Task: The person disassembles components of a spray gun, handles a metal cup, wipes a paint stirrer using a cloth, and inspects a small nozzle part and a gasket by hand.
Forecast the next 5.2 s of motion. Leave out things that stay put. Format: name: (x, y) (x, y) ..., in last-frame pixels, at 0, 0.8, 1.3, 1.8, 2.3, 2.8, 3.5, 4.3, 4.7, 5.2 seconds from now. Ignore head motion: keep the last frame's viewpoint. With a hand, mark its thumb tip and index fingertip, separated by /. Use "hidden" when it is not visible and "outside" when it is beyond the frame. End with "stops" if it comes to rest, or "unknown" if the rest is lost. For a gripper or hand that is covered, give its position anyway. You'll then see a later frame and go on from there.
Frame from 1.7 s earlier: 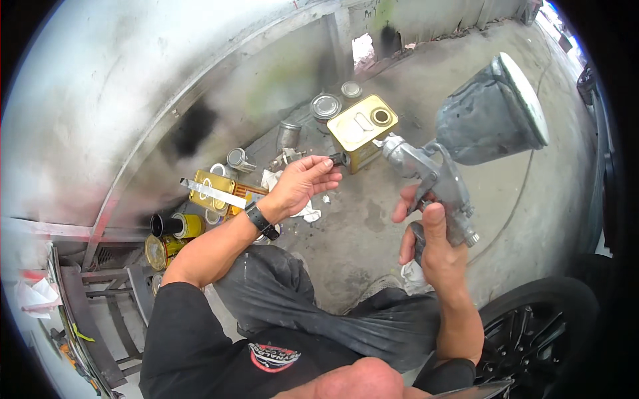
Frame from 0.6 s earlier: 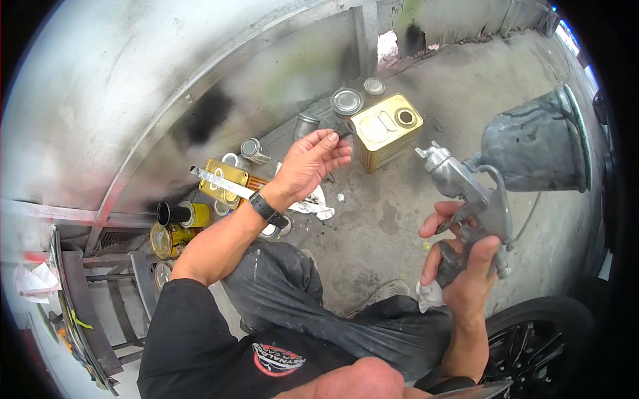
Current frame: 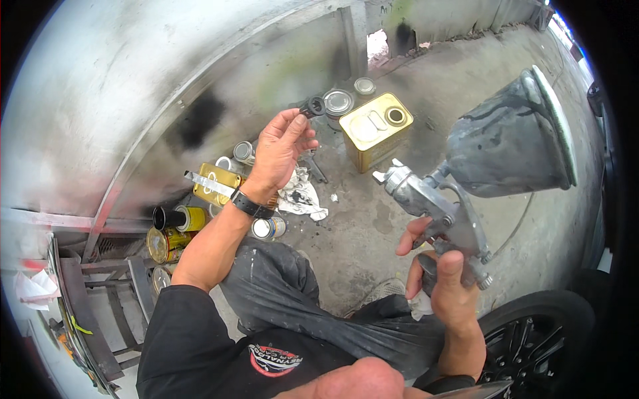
metal spray gun with grey cup: (459, 199) (466, 196) (462, 194) (437, 197) (457, 194) (444, 196) (458, 194) (439, 196) (446, 194) (454, 191)
right hand: (453, 253)/(413, 221) (464, 243)/(424, 217) (454, 240)/(422, 216) (420, 251)/(409, 232) (444, 242)/(418, 218) (433, 246)/(414, 221) (455, 232)/(421, 216) (428, 244)/(410, 222) (440, 243)/(414, 218) (450, 233)/(420, 217)

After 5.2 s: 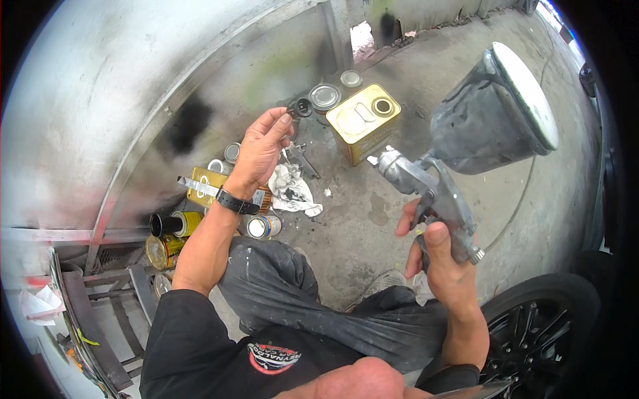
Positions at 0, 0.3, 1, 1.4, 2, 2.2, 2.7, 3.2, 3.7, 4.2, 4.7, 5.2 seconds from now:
metal spray gun with grey cup: (441, 178) (434, 181) (446, 177) (434, 187) (435, 187) (436, 185) (441, 183) (451, 184) (444, 186) (443, 182) (443, 183) (424, 184)
right hand: (438, 220)/(409, 206) (438, 224)/(407, 209) (449, 221)/(413, 201) (432, 252)/(398, 212) (430, 247)/(400, 213) (433, 246)/(399, 213) (445, 239)/(405, 209) (447, 238)/(412, 207) (435, 239)/(409, 210) (431, 234)/(411, 207) (429, 233)/(412, 207) (409, 229)/(398, 213)

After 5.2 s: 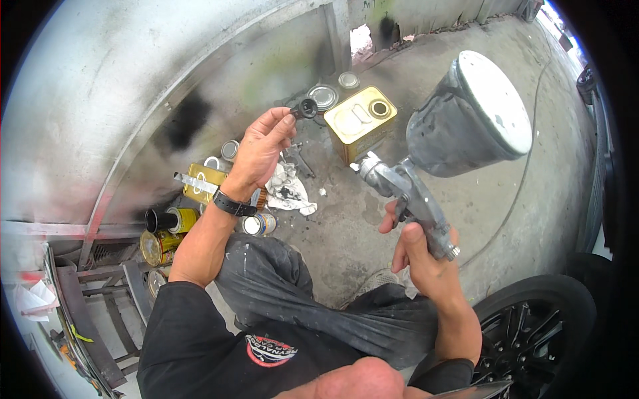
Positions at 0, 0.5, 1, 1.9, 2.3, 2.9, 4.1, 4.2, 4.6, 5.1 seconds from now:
metal spray gun with grey cup: (417, 182) (421, 182) (425, 180) (431, 176) (428, 178) (426, 183) (441, 169) (444, 172) (421, 185) (437, 174)
small black nozzle part: (306, 109) (317, 127) (320, 129) (313, 121) (316, 129) (316, 120) (319, 131) (319, 132) (322, 142) (314, 125)
left hand: (288, 117)/(294, 112) (299, 126)/(306, 126) (304, 129)/(308, 127) (292, 123)/(299, 123) (296, 127)/(303, 128) (299, 125)/(303, 121) (298, 131)/(307, 127) (297, 132)/(306, 129) (299, 135)/(309, 135) (301, 129)/(302, 125)
right hand: (402, 223)/(392, 210) (411, 231)/(394, 211) (418, 228)/(396, 207) (430, 215)/(402, 199) (416, 223)/(401, 212) (434, 222)/(396, 205) (437, 200)/(407, 195) (441, 205)/(409, 195) (422, 223)/(395, 208) (439, 205)/(406, 199)

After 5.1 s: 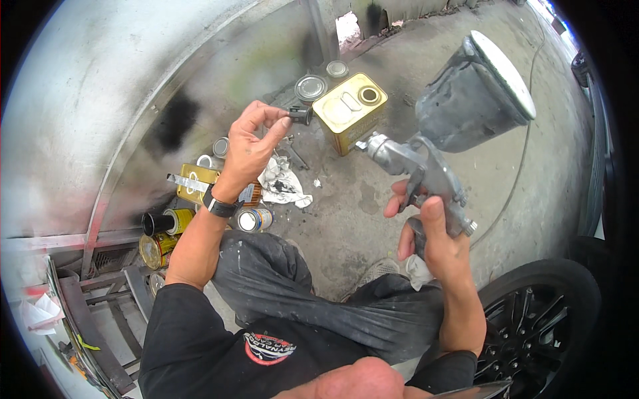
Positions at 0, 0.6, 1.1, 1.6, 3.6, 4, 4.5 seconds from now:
metal spray gun with grey cup: (429, 160) (427, 144) (408, 167) (429, 149) (440, 152) (414, 163) (413, 158)
small black nozzle part: (301, 116) (306, 125) (295, 109) (300, 114) (313, 131) (314, 130) (276, 82)
left hand: (288, 120)/(288, 117) (290, 129)/(291, 124) (274, 115)/(284, 117) (279, 119)/(287, 123) (291, 130)/(299, 129) (296, 131)/(298, 129) (261, 96)/(274, 89)
right hand: (433, 192)/(399, 187) (423, 169)/(398, 181) (416, 218)/(387, 197) (424, 185)/(397, 175) (429, 184)/(401, 179) (414, 197)/(390, 190) (414, 187)/(396, 179)

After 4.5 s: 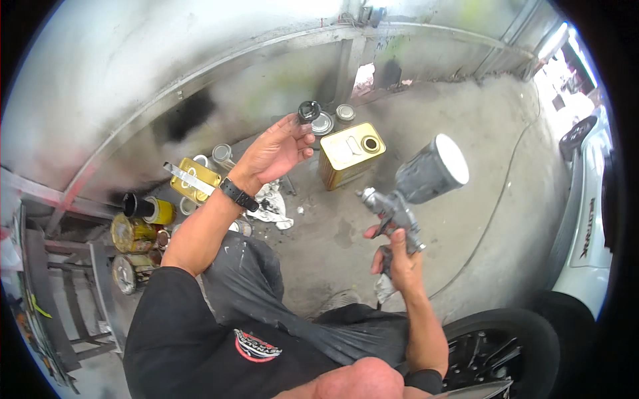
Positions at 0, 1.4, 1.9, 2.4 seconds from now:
metal spray gun with grey cup: (401, 202) (414, 204) (400, 203) (392, 205)
small black nozzle part: (309, 112) (321, 142) (301, 155) (301, 157)
left hand: (292, 120)/(304, 118) (304, 130)/(318, 136) (287, 144)/(297, 152) (285, 146)/(296, 149)
right hand: (399, 226)/(382, 218) (403, 226)/(391, 226) (387, 225)/(381, 223) (379, 229)/(376, 221)

